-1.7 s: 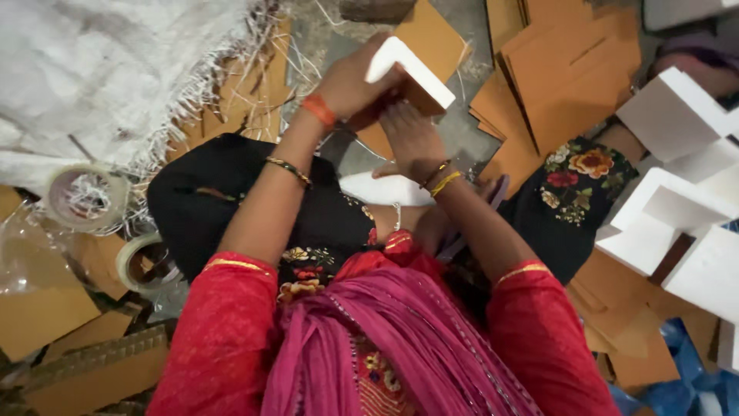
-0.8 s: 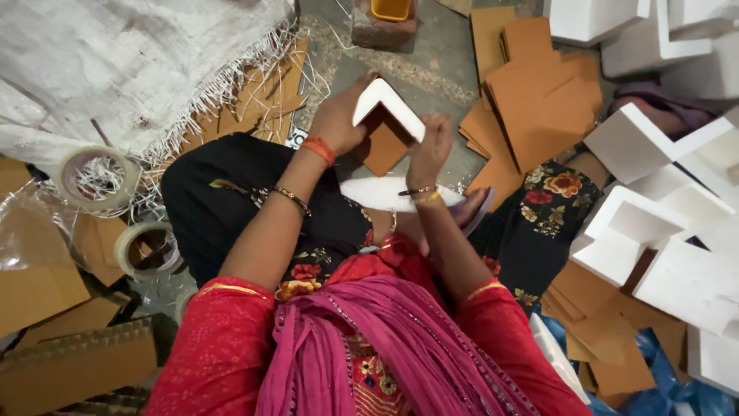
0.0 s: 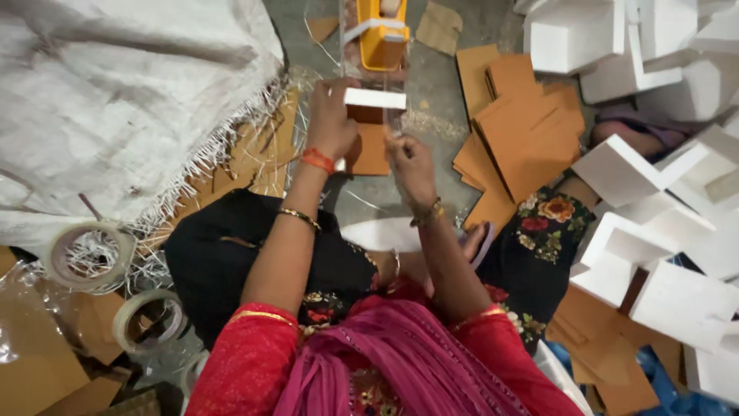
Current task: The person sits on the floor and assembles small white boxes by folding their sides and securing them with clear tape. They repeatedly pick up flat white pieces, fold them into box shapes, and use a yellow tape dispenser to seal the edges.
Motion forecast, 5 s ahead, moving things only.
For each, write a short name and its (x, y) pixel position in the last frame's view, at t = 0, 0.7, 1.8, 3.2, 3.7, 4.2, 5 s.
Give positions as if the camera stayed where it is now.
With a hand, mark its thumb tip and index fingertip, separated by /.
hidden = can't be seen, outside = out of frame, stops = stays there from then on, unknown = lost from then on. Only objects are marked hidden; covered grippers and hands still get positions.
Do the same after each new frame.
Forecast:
white foam corner piece with brown cardboard cover: (369, 125) (377, 123) (374, 131) (379, 129) (396, 154) (386, 118) (373, 133)
left hand: (346, 119)/(354, 83) (354, 120)/(365, 87) (384, 122)/(379, 90) (371, 122)/(387, 95) (393, 140)/(408, 131) (364, 106)/(364, 88) (373, 123)/(378, 97)
right hand: (391, 133)/(390, 144) (395, 56)/(399, 60) (384, 120)/(385, 93) (396, 101)/(389, 79) (408, 122)/(399, 120) (416, 145)/(419, 132) (415, 48)/(407, 59)

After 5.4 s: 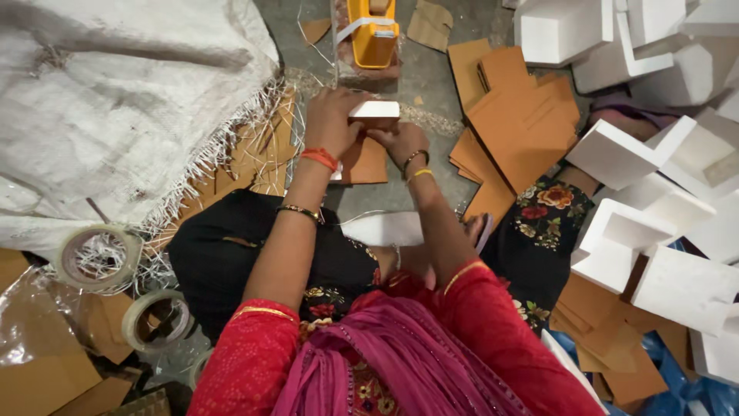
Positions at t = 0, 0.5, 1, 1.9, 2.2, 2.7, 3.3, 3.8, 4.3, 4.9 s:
white foam corner piece with brown cardboard cover: (366, 135) (368, 135) (392, 160) (385, 132) (382, 131) (381, 133) (414, 146) (429, 210) (435, 243) (414, 248)
left hand: (359, 123)/(368, 95) (363, 124)/(376, 98) (414, 186)/(430, 180) (371, 140)/(333, 87) (366, 116)/(357, 88) (380, 117)/(361, 91) (411, 157)/(402, 115) (428, 251)/(457, 207) (437, 221)/(436, 198) (446, 258)/(417, 224)
right hand: (372, 130)/(387, 133) (378, 53)/(374, 61) (428, 151)/(419, 136) (416, 22)/(414, 21) (399, 65)/(405, 67) (389, 105)/(404, 86) (452, 81)/(430, 88) (434, 168)/(434, 146) (446, 207)/(466, 180) (419, 267)/(422, 232)

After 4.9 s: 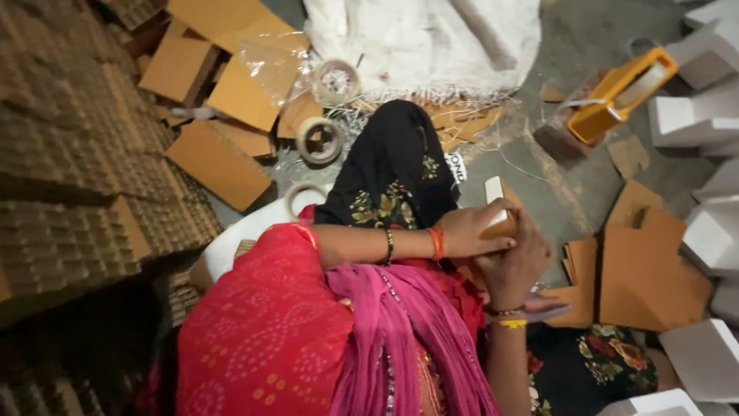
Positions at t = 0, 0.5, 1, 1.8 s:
white foam corner piece with brown cardboard cover: (497, 220) (494, 220) (515, 210) (519, 202)
left hand: (513, 245)/(515, 208) (498, 229)/(505, 200) (512, 212)/(520, 179) (514, 201)/(523, 168)
right hand: (482, 240)/(517, 209) (483, 239)/(512, 207) (501, 228)/(540, 194) (512, 210)/(543, 183)

